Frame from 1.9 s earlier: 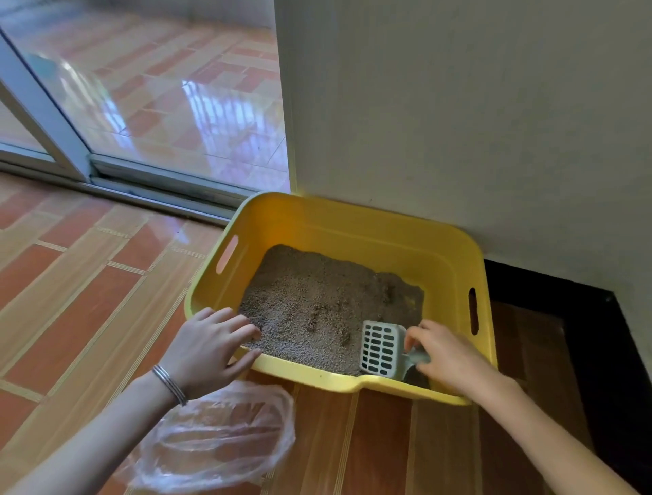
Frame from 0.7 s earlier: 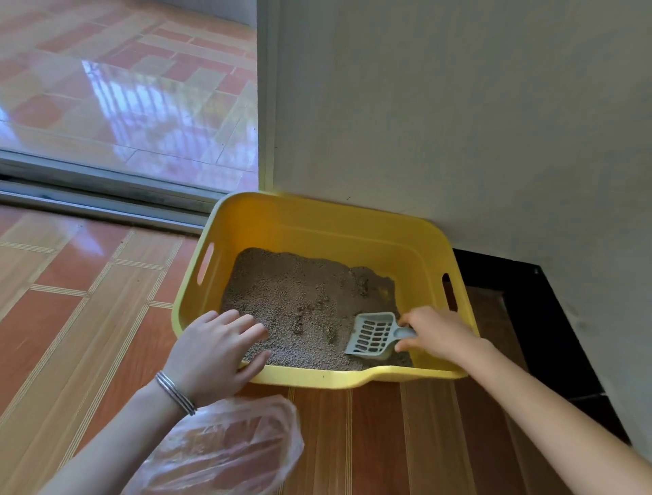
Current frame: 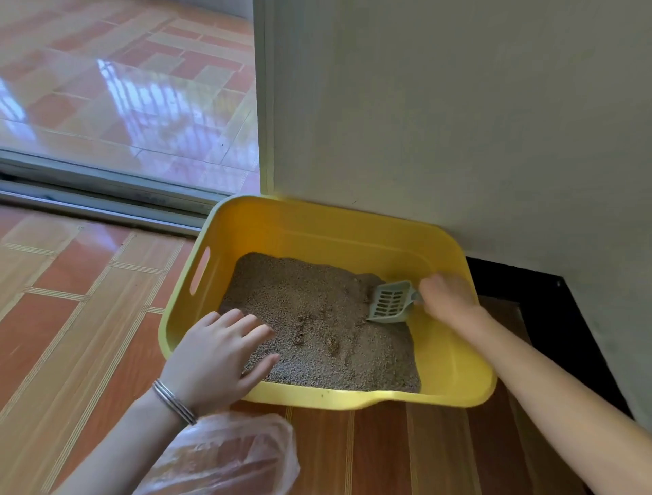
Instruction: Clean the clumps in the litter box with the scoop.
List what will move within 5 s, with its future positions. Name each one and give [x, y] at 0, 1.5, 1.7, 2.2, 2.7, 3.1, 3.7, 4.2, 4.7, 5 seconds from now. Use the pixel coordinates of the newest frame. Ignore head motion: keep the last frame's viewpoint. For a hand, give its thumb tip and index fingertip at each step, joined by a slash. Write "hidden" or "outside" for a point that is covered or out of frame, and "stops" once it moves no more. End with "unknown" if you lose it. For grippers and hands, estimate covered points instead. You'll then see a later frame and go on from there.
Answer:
pale blue slotted litter scoop: [395, 302] [315, 332] [319, 329] [317, 318] [318, 316] [317, 326] [296, 379] [231, 445] [222, 441] [228, 438]
left hand: [280, 353]/[268, 343] [243, 350]/[231, 359] [243, 351]/[230, 359] [242, 350]/[232, 357] [243, 348]/[231, 357] [243, 349]/[230, 359] [192, 422]/[200, 379] outside outside/[152, 477] outside/[158, 478]
right hand: [417, 294]/[424, 297] [327, 328]/[321, 314] [334, 327]/[327, 313] [344, 321]/[337, 307] [349, 318]/[339, 302] [349, 325]/[339, 308] [335, 371]/[320, 352] [278, 434]/[263, 420] [267, 410]/[257, 408] [275, 407]/[262, 408]

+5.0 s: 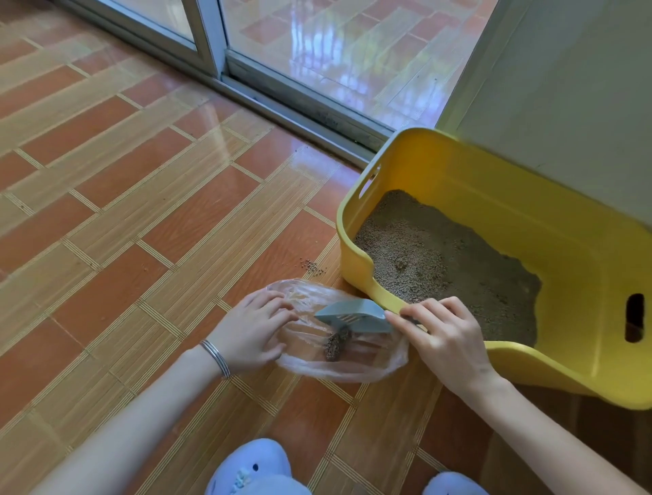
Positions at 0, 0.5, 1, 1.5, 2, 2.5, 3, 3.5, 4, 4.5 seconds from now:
pale blue slotted litter scoop: [359, 316] [434, 305] [510, 287] [491, 276] [441, 275] [405, 266] [439, 266] [443, 262] [444, 272] [426, 300]
left hand: [284, 353]/[292, 324] [327, 312]/[340, 286] [383, 259]/[372, 249] [382, 260]/[374, 253] [382, 259]/[377, 253] [382, 260]/[376, 254] [382, 259]/[375, 254] [381, 259]/[374, 255] [381, 258]/[372, 255] [334, 283]/[346, 252]
right hand: [406, 311]/[392, 309] [483, 326]/[477, 299] [542, 283]/[537, 279] [518, 281]/[509, 274] [453, 283]/[450, 263] [416, 274]/[416, 257] [469, 283]/[468, 265] [475, 280]/[472, 260] [477, 289]/[475, 269] [469, 316]/[461, 289]

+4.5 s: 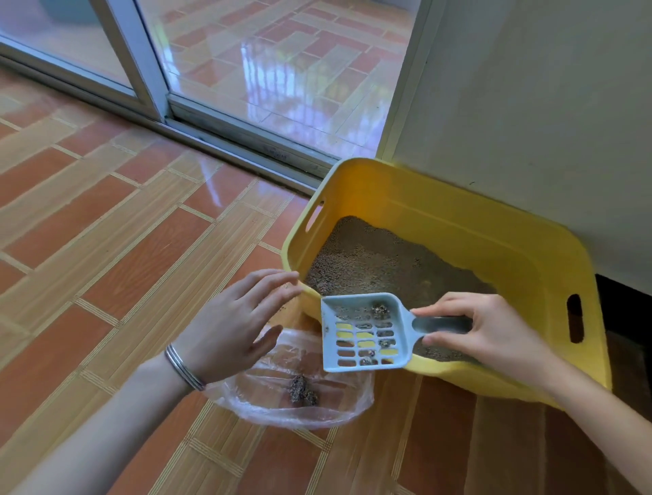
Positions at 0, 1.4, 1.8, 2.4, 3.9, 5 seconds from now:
pale blue slotted litter scoop: [378, 331] [319, 356] [407, 332] [449, 331] [377, 289] [353, 284]
left hand: [283, 325]/[294, 290] [241, 397]/[249, 358] [283, 344]/[296, 304] [326, 299]/[321, 281] [326, 304]/[319, 286] [325, 300]/[316, 281]
right hand: [420, 342]/[409, 315] [368, 353]/[352, 346] [460, 356]/[444, 323] [480, 327]/[462, 313] [408, 303]/[401, 286] [385, 277]/[373, 273]

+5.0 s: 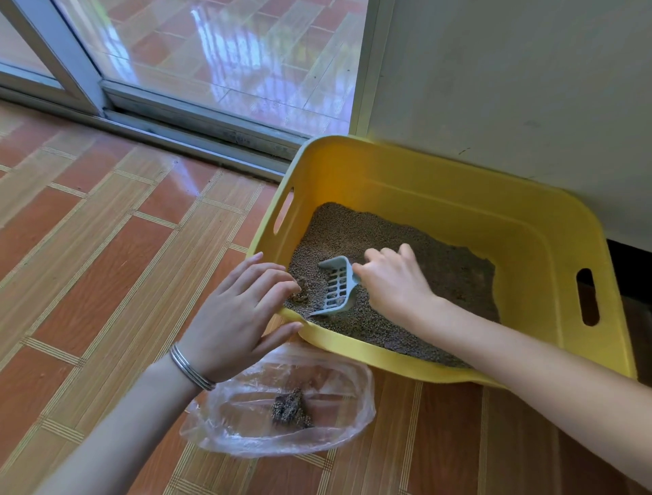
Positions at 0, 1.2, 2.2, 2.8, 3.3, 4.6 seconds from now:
pale blue slotted litter scoop: [338, 285] [381, 298] [325, 394] [296, 378] [331, 371] [498, 297]
left hand: [303, 317]/[292, 291] [304, 319]/[289, 296] [229, 399]/[236, 352] [224, 413]/[226, 362] [225, 415]/[231, 368] [339, 322]/[328, 298]
right hand: [372, 273]/[359, 269] [423, 304]/[408, 282] [376, 391]/[355, 364] [357, 373]/[337, 360] [398, 373]/[376, 358] [542, 294]/[544, 303]

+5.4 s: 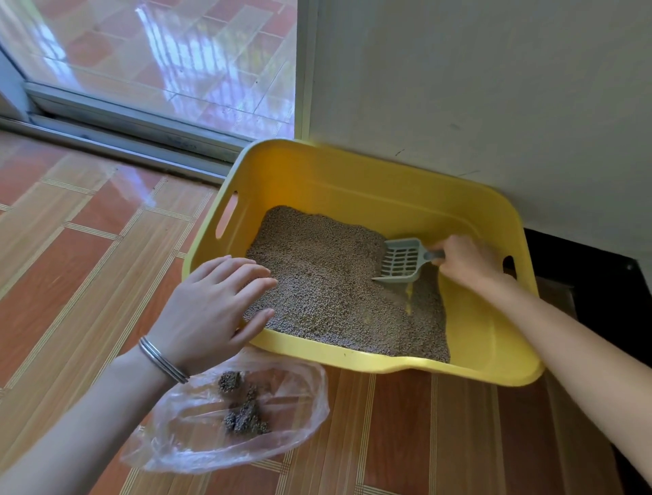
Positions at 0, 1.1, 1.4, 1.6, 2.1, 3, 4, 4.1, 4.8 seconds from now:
pale blue slotted litter scoop: [404, 260] [294, 286] [310, 280] [338, 265] [350, 263] [311, 265] [330, 272] [333, 285] [294, 378]
left hand: [273, 308]/[266, 291] [257, 302]/[250, 286] [256, 300]/[247, 282] [255, 301]/[247, 283] [257, 301]/[246, 286] [251, 306]/[243, 283] [251, 304]/[241, 284] [251, 305]/[241, 285] [202, 368]/[203, 322]
right hand: [432, 258]/[424, 251] [323, 284]/[309, 272] [340, 281]/[329, 264] [373, 269]/[361, 252] [388, 268]/[377, 251] [345, 257]/[333, 244] [369, 278]/[359, 259] [371, 286]/[359, 268] [346, 376]/[326, 346]

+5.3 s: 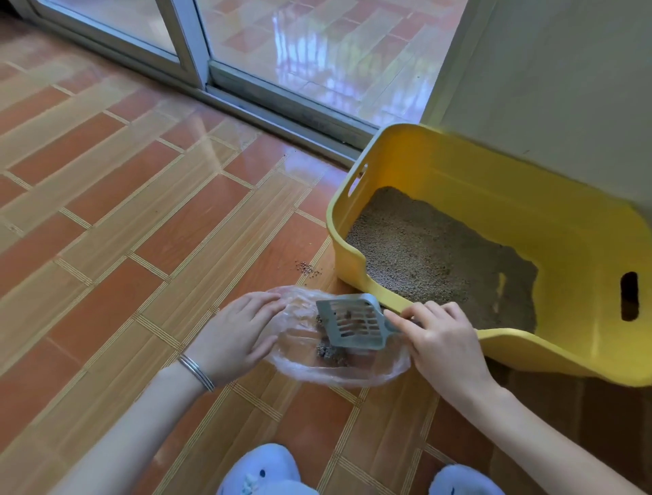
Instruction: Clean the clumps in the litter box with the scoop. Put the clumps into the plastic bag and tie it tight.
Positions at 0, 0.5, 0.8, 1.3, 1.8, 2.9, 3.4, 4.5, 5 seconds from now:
pale blue slotted litter scoop: [358, 322] [365, 316] [409, 317] [521, 289] [504, 316] [499, 310] stops
clear plastic bag: [331, 345] [331, 345] [331, 345] [331, 345] [331, 345] [331, 345] [329, 335] [344, 319] [324, 328]
left hand: [280, 335]/[279, 310] [286, 334]/[286, 313] [314, 320]/[319, 296] [402, 293]/[403, 273] [407, 297]/[408, 277] [276, 339]/[280, 311] [264, 306]/[275, 299] [308, 263]/[313, 237] [296, 325]/[281, 269]
right hand: [411, 327]/[393, 312] [416, 321]/[400, 311] [459, 346]/[448, 315] [562, 317]/[556, 294] [543, 341]/[537, 315] [385, 356]/[386, 336] [390, 329]/[382, 318] [395, 280]/[405, 241] [359, 313]/[368, 304]

